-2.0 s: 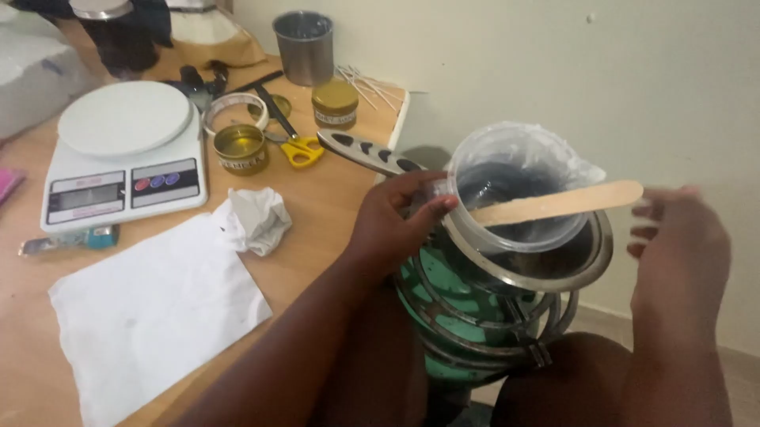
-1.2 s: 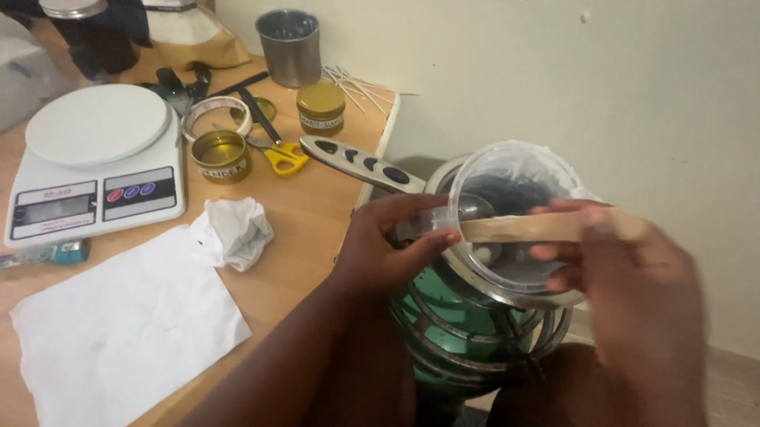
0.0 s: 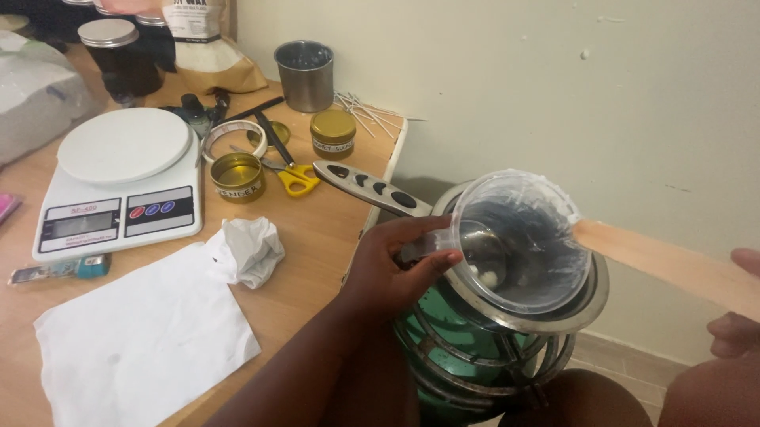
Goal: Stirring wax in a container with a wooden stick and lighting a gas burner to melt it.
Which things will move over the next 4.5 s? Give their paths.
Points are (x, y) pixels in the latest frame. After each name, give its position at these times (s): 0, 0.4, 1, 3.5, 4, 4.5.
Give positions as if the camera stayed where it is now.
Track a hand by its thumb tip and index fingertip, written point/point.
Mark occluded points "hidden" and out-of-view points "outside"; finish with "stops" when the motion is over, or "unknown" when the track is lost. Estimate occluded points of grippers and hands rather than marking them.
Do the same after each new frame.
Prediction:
flat wooden stirring stick: hidden hidden hidden (637, 269) (641, 277) (612, 272)

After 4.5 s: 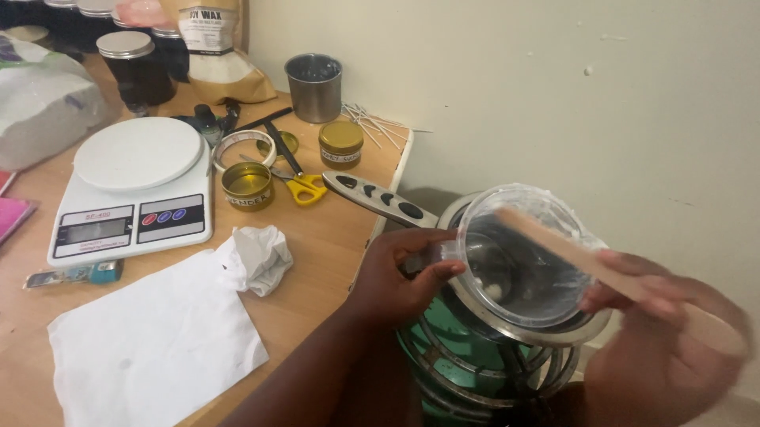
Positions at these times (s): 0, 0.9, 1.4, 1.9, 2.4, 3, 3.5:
flat wooden stirring stick: (617, 280) (570, 275) (543, 264) (572, 267) (549, 274) (547, 272) (596, 261)
right hand: (667, 293)/(648, 289) (604, 268)/(585, 270) (560, 264)/(569, 250) (596, 257)/(601, 240) (577, 254)/(546, 266) (578, 252)/(544, 266) (632, 252)/(601, 256)

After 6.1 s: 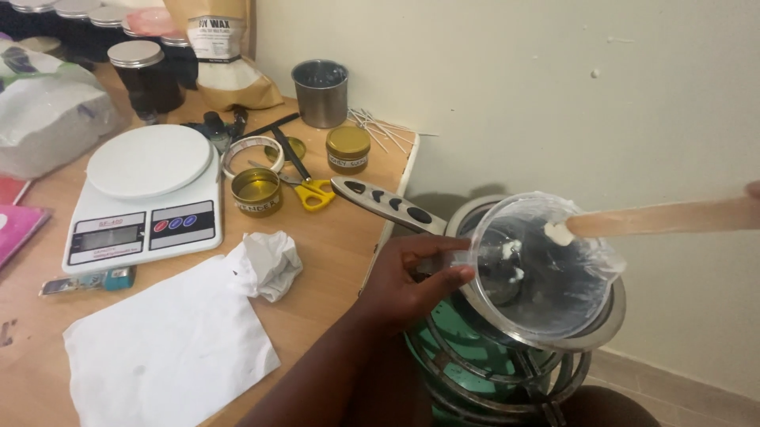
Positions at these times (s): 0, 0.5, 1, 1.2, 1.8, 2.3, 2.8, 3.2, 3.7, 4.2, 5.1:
flat wooden stirring stick: hidden hidden hidden (640, 251) (559, 279) (581, 261) (594, 297) (567, 274) (572, 286) (583, 281) (571, 273)

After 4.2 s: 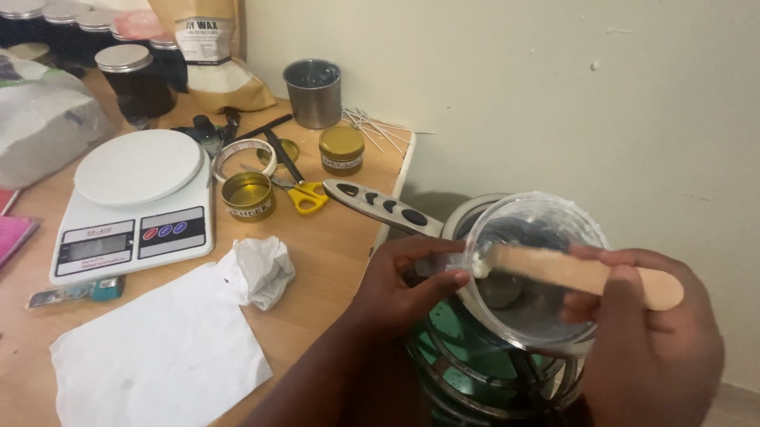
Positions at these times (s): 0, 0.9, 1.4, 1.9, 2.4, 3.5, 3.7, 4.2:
flat wooden stirring stick: (584, 274) (572, 266) (561, 273) (574, 276) (565, 282) (555, 272) (589, 272) (574, 265)
right hand: (623, 269)/(593, 267) (614, 268)/(586, 262) (606, 265)/(586, 265) (621, 268)/(594, 266) (597, 268)/(574, 269) (583, 268)/(558, 272) (619, 268)/(595, 266) (608, 261)/(590, 253)

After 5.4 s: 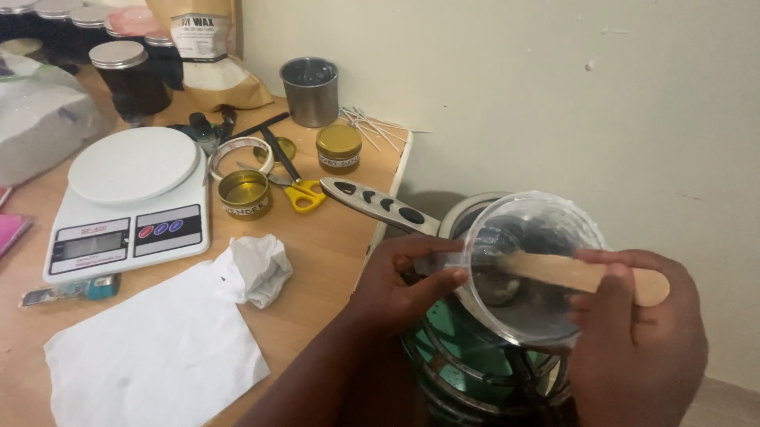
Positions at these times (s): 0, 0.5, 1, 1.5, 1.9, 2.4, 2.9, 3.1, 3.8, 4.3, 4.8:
flat wooden stirring stick: (585, 275) (568, 289) (549, 281) (572, 274) (553, 264) (552, 265) (579, 281) (534, 287) (581, 279) (560, 262) (550, 267)
right hand: (624, 267)/(594, 262) (603, 270)/(573, 277) (576, 267)/(547, 277) (569, 280)/(562, 280) (570, 269)/(580, 255) (574, 267)/(586, 251) (595, 291)/(582, 261) (545, 293)/(526, 270) (623, 254)/(590, 263) (587, 251)/(567, 250) (572, 265)/(557, 262)

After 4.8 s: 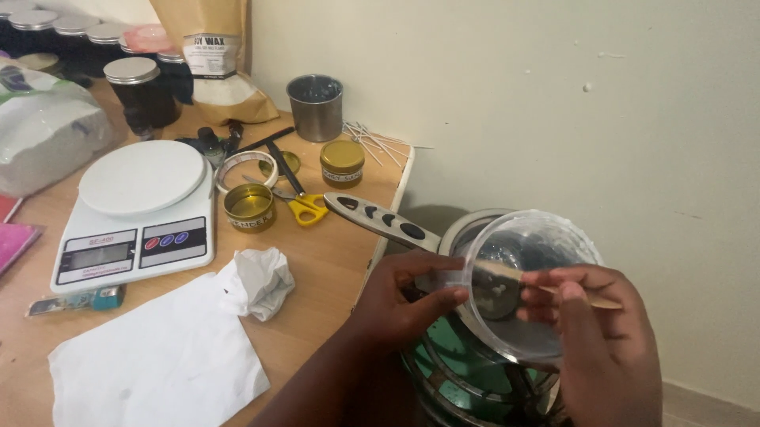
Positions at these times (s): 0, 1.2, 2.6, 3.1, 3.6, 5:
flat wooden stirring stick: (547, 285) (576, 311) (616, 308) (621, 312) (603, 319) (594, 302)
right hand: (568, 283)/(554, 280) (621, 290)/(615, 288) (664, 305)/(664, 291) (664, 313)/(675, 297) (649, 306)/(652, 293) (637, 300)/(647, 290)

